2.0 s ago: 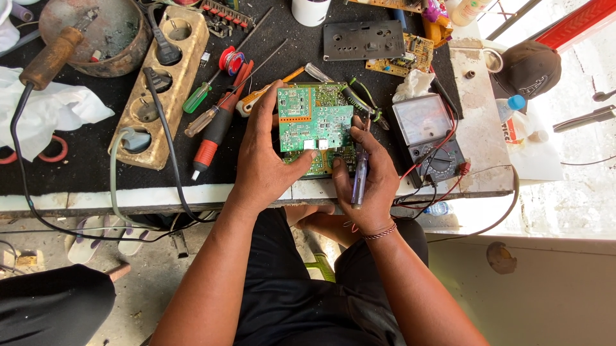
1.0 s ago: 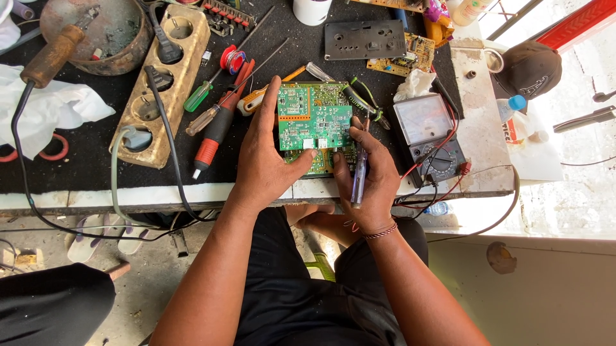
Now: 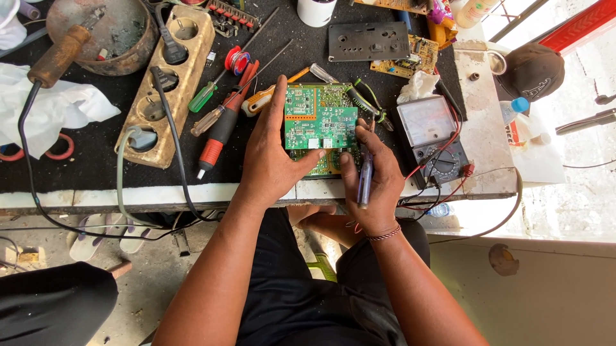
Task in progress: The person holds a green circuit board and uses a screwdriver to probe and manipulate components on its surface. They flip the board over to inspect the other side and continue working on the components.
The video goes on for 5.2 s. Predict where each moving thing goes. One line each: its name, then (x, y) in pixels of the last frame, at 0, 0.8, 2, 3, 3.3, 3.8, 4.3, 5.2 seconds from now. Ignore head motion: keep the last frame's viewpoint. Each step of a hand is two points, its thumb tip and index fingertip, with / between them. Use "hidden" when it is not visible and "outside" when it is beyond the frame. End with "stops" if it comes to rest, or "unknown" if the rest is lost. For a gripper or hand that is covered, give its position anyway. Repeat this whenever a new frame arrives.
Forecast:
purple-handled screwdriver: (367, 170) (373, 193) (362, 192) (364, 191) stops
right hand: (345, 152)/(360, 129) (350, 176)/(358, 150) (345, 176)/(351, 153) stops

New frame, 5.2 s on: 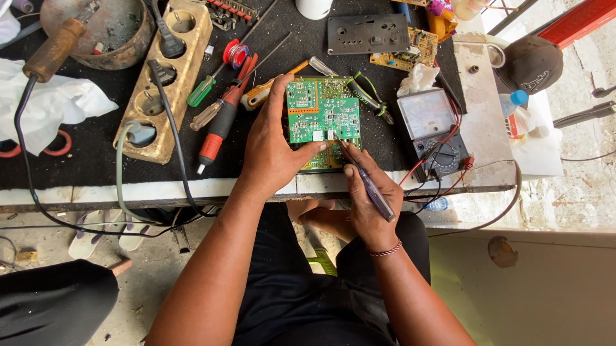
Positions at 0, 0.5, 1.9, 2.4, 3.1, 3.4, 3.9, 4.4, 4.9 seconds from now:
purple-handled screwdriver: (369, 184) (369, 183) (368, 182) (368, 187) (370, 184) (374, 181) (386, 173) (384, 174) (380, 175)
right hand: (349, 168)/(351, 148) (348, 167)/(350, 147) (347, 167)/(351, 146) (345, 171)/(350, 151) (348, 171)/(352, 149) (351, 170)/(352, 147) (351, 150)/(356, 142) (349, 156)/(354, 147) (348, 155)/(351, 145)

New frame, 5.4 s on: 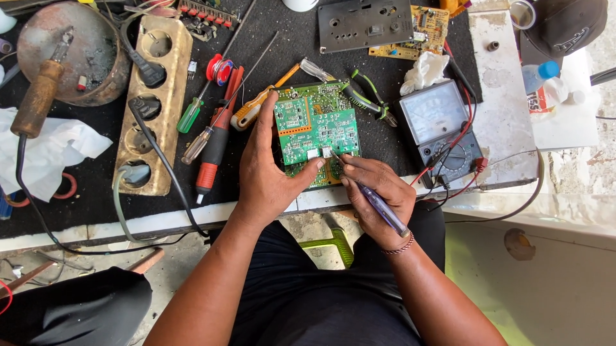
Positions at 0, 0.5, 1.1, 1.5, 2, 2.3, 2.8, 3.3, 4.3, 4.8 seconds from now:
purple-handled screwdriver: (375, 200) (378, 199) (376, 196) (377, 197) (380, 196) (380, 197) (400, 187) (387, 173) (382, 173) (382, 174)
left hand: (320, 160)/(270, 90) (320, 159)/(270, 89) (319, 159)/(271, 89) (319, 160)/(271, 90) (320, 159)/(272, 89) (320, 160)/(272, 89) (325, 161)/(266, 92) (326, 169)/(272, 99) (304, 161)/(279, 104) (295, 158)/(280, 105)
right hand: (342, 179)/(343, 171) (344, 178)/(344, 170) (340, 174)/(341, 164) (340, 175)/(341, 166) (342, 175)/(345, 165) (340, 176)/(343, 166) (377, 156)/(375, 143) (350, 152)/(371, 127) (343, 156)/(367, 135) (344, 156)/(367, 135)

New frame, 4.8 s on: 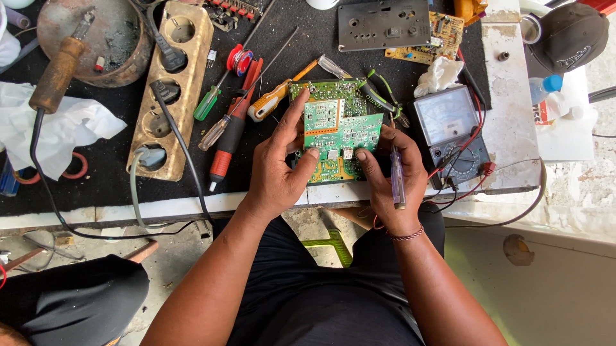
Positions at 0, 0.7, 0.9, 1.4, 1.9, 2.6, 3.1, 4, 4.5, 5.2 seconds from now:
small green circuit board with orange component side: (341, 132) (339, 132) (339, 132) (339, 132) (357, 168) (351, 174) (353, 172) stops
purple-handled screwdriver: (396, 171) (395, 170) (395, 170) (394, 172) (404, 181) (397, 185) (398, 187) stops
left hand: (313, 150)/(305, 95) (304, 144)/(301, 92) (305, 146)/(302, 92) (308, 146)/(292, 88) (320, 170)/(324, 154) (315, 171)/(318, 166) (317, 173)/(323, 170) (320, 181)/(329, 178) stops
right hand: (360, 152)/(383, 132) (359, 152)/(382, 133) (358, 152)/(382, 133) (357, 154)/(383, 130) (368, 163)/(389, 161) (374, 162)/(382, 171) (380, 157)/(386, 170) (377, 173)/(393, 169) stops

